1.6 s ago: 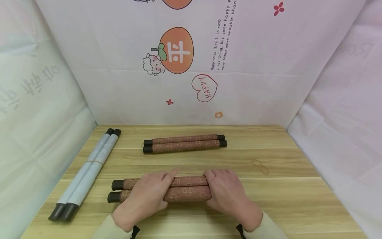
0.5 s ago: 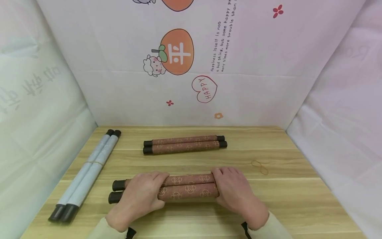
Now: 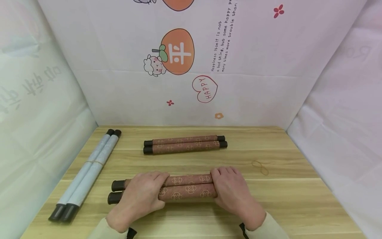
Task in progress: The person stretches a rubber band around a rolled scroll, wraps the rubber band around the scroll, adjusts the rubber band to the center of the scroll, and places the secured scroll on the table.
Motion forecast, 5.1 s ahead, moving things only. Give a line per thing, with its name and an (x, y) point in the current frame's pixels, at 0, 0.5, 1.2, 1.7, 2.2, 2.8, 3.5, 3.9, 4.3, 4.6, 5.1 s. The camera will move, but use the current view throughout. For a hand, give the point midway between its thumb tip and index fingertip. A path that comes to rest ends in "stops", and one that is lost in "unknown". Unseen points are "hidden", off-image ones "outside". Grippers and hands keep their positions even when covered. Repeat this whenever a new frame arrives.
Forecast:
brown patterned rolled scroll: (174, 189) (177, 189) (179, 190) (181, 190) (180, 190) (178, 189) (178, 190) (179, 189) (180, 190) (181, 191) (184, 191)
left hand: (169, 187) (172, 188) (173, 189) (175, 189) (174, 189) (173, 188) (173, 189) (174, 189) (175, 190) (175, 190) (178, 191)
right hand: (218, 186) (213, 187) (210, 189) (207, 189) (205, 192) (214, 188) (218, 188) (214, 189) (213, 188) (211, 189) (205, 191)

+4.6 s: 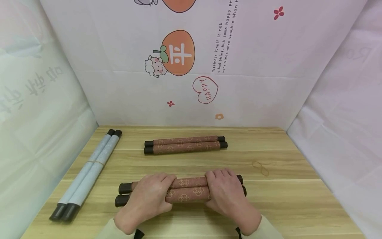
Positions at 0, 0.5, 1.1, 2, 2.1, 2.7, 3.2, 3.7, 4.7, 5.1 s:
brown patterned rolled scroll: (181, 191) (184, 191) (185, 192) (181, 191) (181, 191) (182, 190) (184, 190) (186, 191) stops
right hand: (211, 189) (205, 191) (202, 194) (212, 189) (213, 189) (217, 187) (214, 189) (209, 190) (201, 195) (205, 192)

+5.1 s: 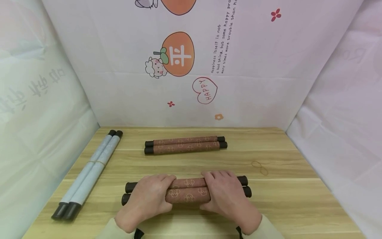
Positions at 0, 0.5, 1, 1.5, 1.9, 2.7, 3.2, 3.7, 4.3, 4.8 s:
brown patterned rolled scroll: (187, 191) (187, 190) (188, 190) (188, 191) (189, 191) (193, 191) (195, 192) (191, 190) stops
right hand: (204, 190) (212, 187) (213, 188) (211, 191) (208, 192) (200, 192) (197, 195) (202, 190) (211, 187) (210, 189)

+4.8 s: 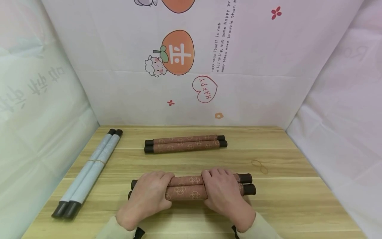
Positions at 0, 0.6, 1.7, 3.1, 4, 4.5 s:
right hand: (210, 188) (206, 191) (197, 194) (201, 191) (196, 196) (203, 189)

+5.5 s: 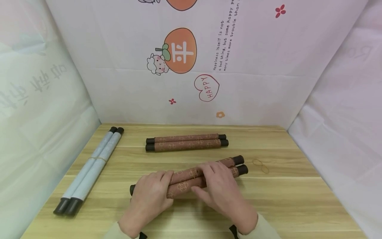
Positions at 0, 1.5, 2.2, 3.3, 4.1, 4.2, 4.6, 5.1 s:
brown patterned rolled scroll: (190, 181) (180, 169) (132, 155) (110, 168) stops
left hand: (174, 183) (168, 177) (130, 165) (114, 173) (115, 176) (115, 177) (116, 178) (146, 171)
right hand: (199, 178) (210, 167) (229, 161) (230, 162) (231, 165) (231, 165) (232, 166) (242, 160)

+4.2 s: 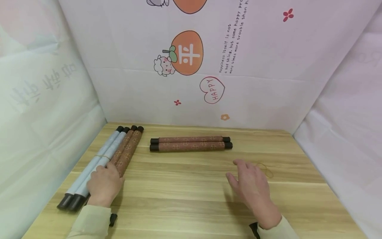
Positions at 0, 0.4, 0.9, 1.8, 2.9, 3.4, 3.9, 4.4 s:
left hand: (120, 175) (121, 176) (150, 171) (179, 179) (184, 186) (186, 186) (188, 184) (192, 181)
right hand: (235, 168) (236, 168) (246, 163) (263, 164) (268, 170) (270, 172) (258, 165) (237, 163)

